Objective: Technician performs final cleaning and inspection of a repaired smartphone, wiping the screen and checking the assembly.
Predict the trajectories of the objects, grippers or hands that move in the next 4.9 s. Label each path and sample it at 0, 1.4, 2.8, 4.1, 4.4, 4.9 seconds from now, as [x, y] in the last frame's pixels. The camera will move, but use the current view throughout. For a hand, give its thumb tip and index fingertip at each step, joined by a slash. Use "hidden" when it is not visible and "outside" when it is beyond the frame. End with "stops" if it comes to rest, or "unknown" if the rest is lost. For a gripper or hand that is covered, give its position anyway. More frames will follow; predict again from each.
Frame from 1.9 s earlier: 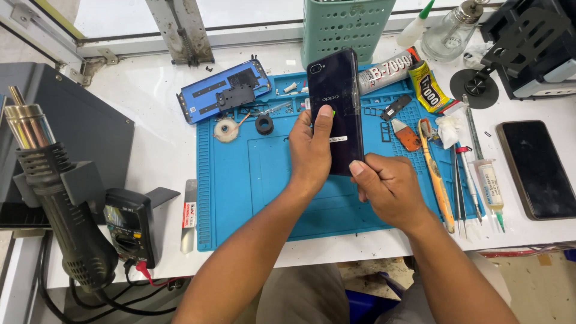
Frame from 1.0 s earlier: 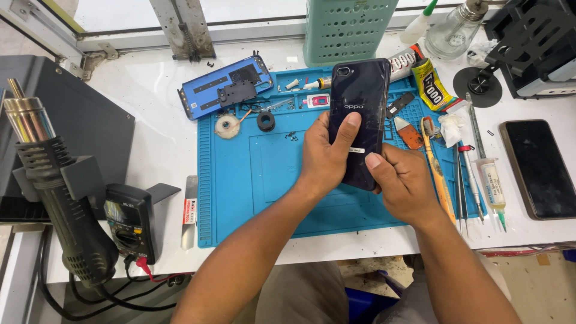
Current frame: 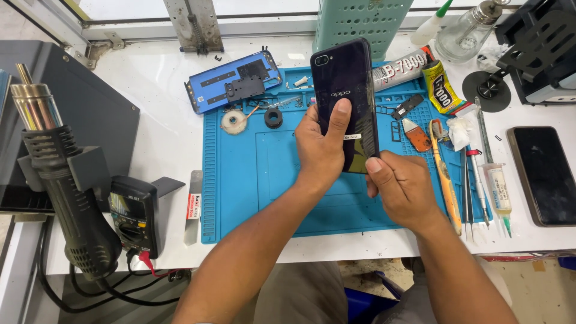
dark purple Oppo smartphone: [347, 106] [374, 126] [373, 121] [353, 129] [354, 135] [365, 146]
left hand: [348, 94]/[342, 119] [379, 112]/[362, 132] [372, 109]/[362, 130] [367, 99]/[352, 118] [369, 103]/[355, 120] [385, 116]/[368, 128]
right hand: [372, 155]/[369, 190] [395, 143]/[398, 184] [391, 139]/[389, 174] [369, 154]/[384, 189] [367, 159]/[381, 193] [384, 143]/[390, 178]

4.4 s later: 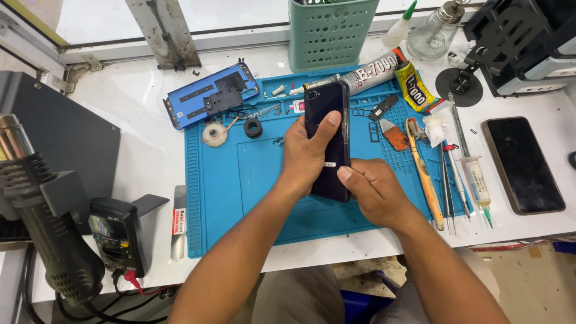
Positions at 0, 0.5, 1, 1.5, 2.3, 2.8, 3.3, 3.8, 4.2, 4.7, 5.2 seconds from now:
dark purple Oppo smartphone: [328, 140] [339, 150] [343, 156] [352, 162] [360, 172] [361, 172] [362, 173] [357, 164] [355, 164] [345, 149] [343, 148]
left hand: [338, 110]/[328, 126] [355, 120]/[342, 132] [361, 128]/[345, 137] [373, 132]/[356, 141] [382, 148]/[365, 154] [384, 156]/[366, 158] [384, 160]/[365, 156] [375, 145]/[358, 147] [370, 140]/[357, 146] [348, 120]/[346, 130] [350, 122]/[344, 128]
right hand: [342, 163]/[359, 196] [357, 147]/[366, 180] [361, 150]/[374, 179] [375, 144]/[383, 176] [398, 135]/[397, 160] [402, 139]/[398, 160] [411, 130]/[407, 162] [389, 136]/[385, 170] [380, 148]/[390, 183] [364, 154]/[370, 181] [361, 154]/[374, 180]

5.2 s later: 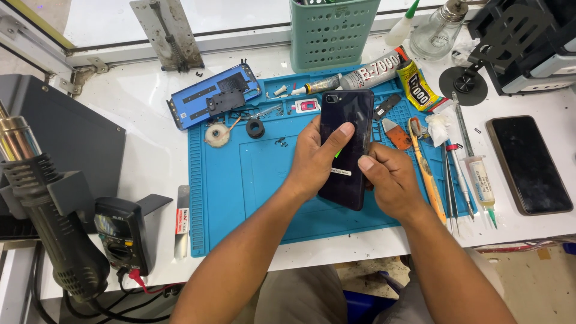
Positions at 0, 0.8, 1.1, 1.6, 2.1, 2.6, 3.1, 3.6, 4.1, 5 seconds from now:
dark purple Oppo smartphone: [345, 148] [338, 138] [343, 144] [357, 163] [360, 159] [372, 164] [374, 163] [381, 164] [385, 164] [389, 146]
left hand: [352, 122]/[346, 129] [342, 116]/[338, 120] [349, 123]/[345, 126] [372, 142]/[364, 148] [370, 145]/[358, 160] [381, 128]/[381, 135] [390, 124]/[387, 136] [388, 129]/[400, 137] [391, 131]/[411, 119] [388, 153]/[383, 140]
right hand: [363, 154]/[377, 181] [358, 151]/[370, 175] [365, 143]/[370, 163] [405, 117]/[384, 129] [405, 125]/[385, 127] [413, 128]/[391, 128] [412, 131]/[395, 139] [423, 135]/[405, 145] [430, 136]/[413, 142] [427, 128]/[418, 121]

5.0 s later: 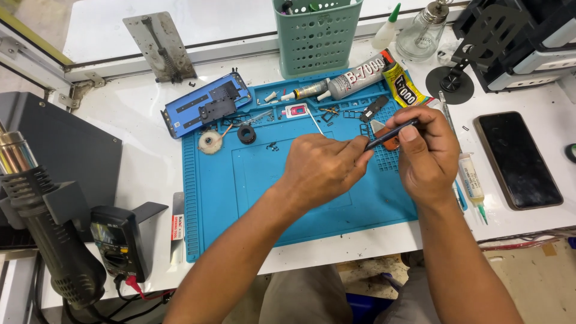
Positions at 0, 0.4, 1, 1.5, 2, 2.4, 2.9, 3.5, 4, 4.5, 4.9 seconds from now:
dark purple Oppo smartphone: [371, 146] [400, 141] [401, 152] [378, 127] [379, 133] [369, 144] [354, 165] stops
left hand: [370, 152]/[365, 140] [375, 155]/[369, 130] [389, 168]/[384, 154] [342, 111]/[346, 119] [347, 118]/[375, 128] [363, 160]/[375, 154] [358, 178]/[355, 192] [350, 179]/[352, 188] [343, 175]/[352, 187] [351, 170]/[358, 192] [349, 168]/[358, 191]
right hand: [406, 127]/[398, 121] [465, 134]/[460, 124] [448, 148]/[454, 137] [419, 130]/[462, 97] [401, 132]/[435, 99] [381, 143]/[430, 102] [376, 151]/[363, 138] [378, 145]/[360, 138] [370, 149]/[363, 135] [378, 141]/[365, 133] [372, 148]/[364, 135]

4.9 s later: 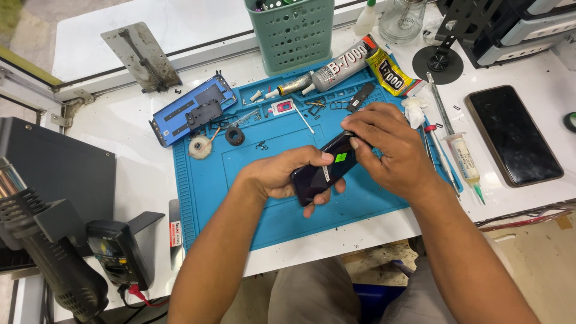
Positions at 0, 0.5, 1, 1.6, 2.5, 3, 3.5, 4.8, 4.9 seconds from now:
dark purple Oppo smartphone: [337, 160] [336, 162] [339, 164] [339, 166] [340, 166] [336, 164] [338, 161] [334, 144] [335, 146]
left hand: [330, 159]/[343, 181] [327, 159]/[349, 182] [329, 160]/[348, 186] [331, 161]/[348, 189] [330, 162]/[350, 190] [327, 158]/[349, 184] [324, 160]/[349, 184] [322, 153]/[349, 157] [325, 157]/[342, 178]
right hand: [353, 137]/[343, 125] [351, 139]/[342, 123] [349, 146]/[343, 128] [353, 143]/[345, 130] [356, 134]/[346, 129] [359, 128]/[348, 125] [389, 111]/[375, 116] [418, 120]/[401, 126] [412, 136]/[397, 142]

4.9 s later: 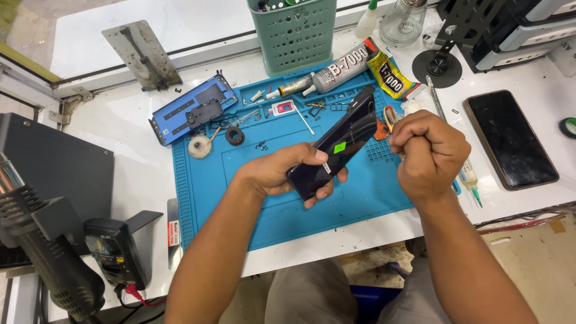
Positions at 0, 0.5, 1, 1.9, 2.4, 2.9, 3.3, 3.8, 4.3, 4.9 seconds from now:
dark purple Oppo smartphone: [336, 148] [334, 149] [338, 154] [339, 108] [351, 116] [357, 122] [355, 124] stops
left hand: [326, 158]/[342, 179] [322, 165]/[350, 164] [337, 167]/[359, 152] [342, 152]/[327, 90] [350, 163]/[335, 94] [348, 170]/[340, 102] [348, 170]/[339, 106] [348, 171]/[343, 114] [347, 172]/[342, 117] [343, 168]/[354, 122]
right hand: [412, 138]/[397, 144] [366, 124]/[364, 113] [364, 125]/[361, 129] [341, 257]/[366, 250] [371, 136]/[382, 104] [366, 134]/[358, 126] [368, 128]/[358, 123] [368, 132]/[358, 127] [372, 125]/[362, 125] [388, 126]/[385, 125]

